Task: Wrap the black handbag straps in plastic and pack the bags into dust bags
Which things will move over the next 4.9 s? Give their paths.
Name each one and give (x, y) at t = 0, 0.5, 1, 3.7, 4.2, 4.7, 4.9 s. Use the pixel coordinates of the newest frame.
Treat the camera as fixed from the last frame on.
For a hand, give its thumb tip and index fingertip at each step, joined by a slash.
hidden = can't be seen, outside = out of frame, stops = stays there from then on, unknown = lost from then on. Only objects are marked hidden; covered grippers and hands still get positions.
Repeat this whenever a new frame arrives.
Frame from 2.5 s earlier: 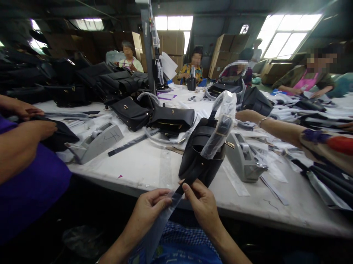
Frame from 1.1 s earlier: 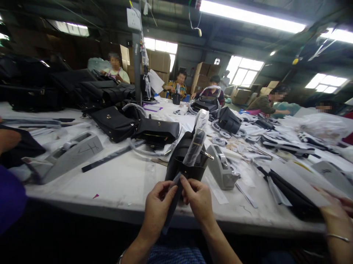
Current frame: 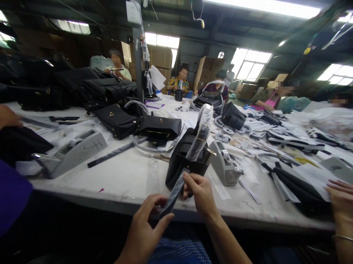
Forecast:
clear plastic strap sleeve: (173, 197) (172, 200) (178, 184) hidden hidden (183, 189) (181, 191)
left hand: (168, 208)/(166, 200) (165, 195)/(168, 190) (182, 190)/(177, 189) unknown
right hand: (183, 172)/(185, 188) (183, 172)/(184, 189) (233, 159)/(231, 159) unknown

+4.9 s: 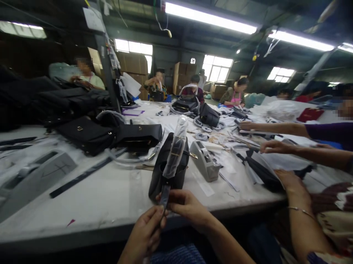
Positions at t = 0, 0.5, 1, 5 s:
left hand: (166, 206)/(166, 216) (166, 205)/(169, 207) (158, 202)/(162, 212) (152, 155)/(147, 141)
right hand: (166, 206)/(158, 199) (153, 201)/(154, 200) (190, 176)/(186, 179) (187, 146)/(180, 149)

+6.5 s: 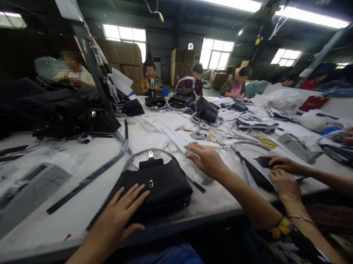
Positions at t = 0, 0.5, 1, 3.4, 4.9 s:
translucent white tissue sheet: hidden hidden hidden (155, 158) (143, 191)
left hand: (142, 221)/(149, 193) (133, 211)/(152, 199) (134, 218)/(148, 204) (142, 210)/(154, 202) (135, 223)/(151, 206)
right hand: (187, 158)/(182, 150) (171, 200)/(158, 194) (173, 214)/(160, 199) (167, 161)/(159, 167) (157, 207)/(150, 188)

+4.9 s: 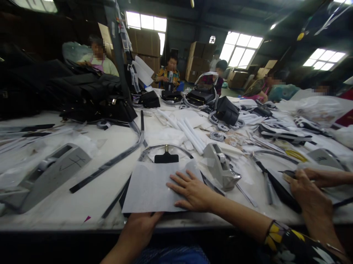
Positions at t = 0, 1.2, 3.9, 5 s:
left hand: (150, 218)/(168, 205) (161, 198)/(166, 187) (165, 189)/(170, 182) (167, 201)/(165, 188)
right hand: (175, 208)/(168, 185) (178, 208)/(169, 195) (179, 172)/(169, 164) (177, 188)/(167, 188)

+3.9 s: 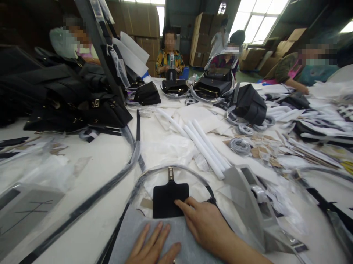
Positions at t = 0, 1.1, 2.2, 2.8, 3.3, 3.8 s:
black handbag with gold clasp: (168, 231) (171, 242) (165, 233) (164, 229) stops
left hand: (168, 261)/(177, 243) outside outside unknown
right hand: (190, 216)/(175, 201) outside outside/(172, 263) (227, 179)/(217, 175) (237, 157)/(236, 155) (278, 171)/(266, 150)

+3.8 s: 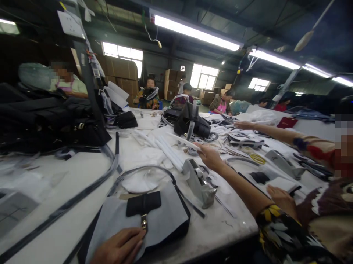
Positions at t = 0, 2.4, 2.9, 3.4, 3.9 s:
white rectangular foam pad: (185, 142) hidden (145, 212) (144, 221) (144, 218)
long white wrapping strip: hidden (142, 250) (148, 249) (139, 254) (177, 245)
right hand: (199, 151)/(193, 143) (200, 210)/(191, 204) (164, 244)/(157, 241) (166, 233)/(156, 224) (192, 239)/(189, 229)

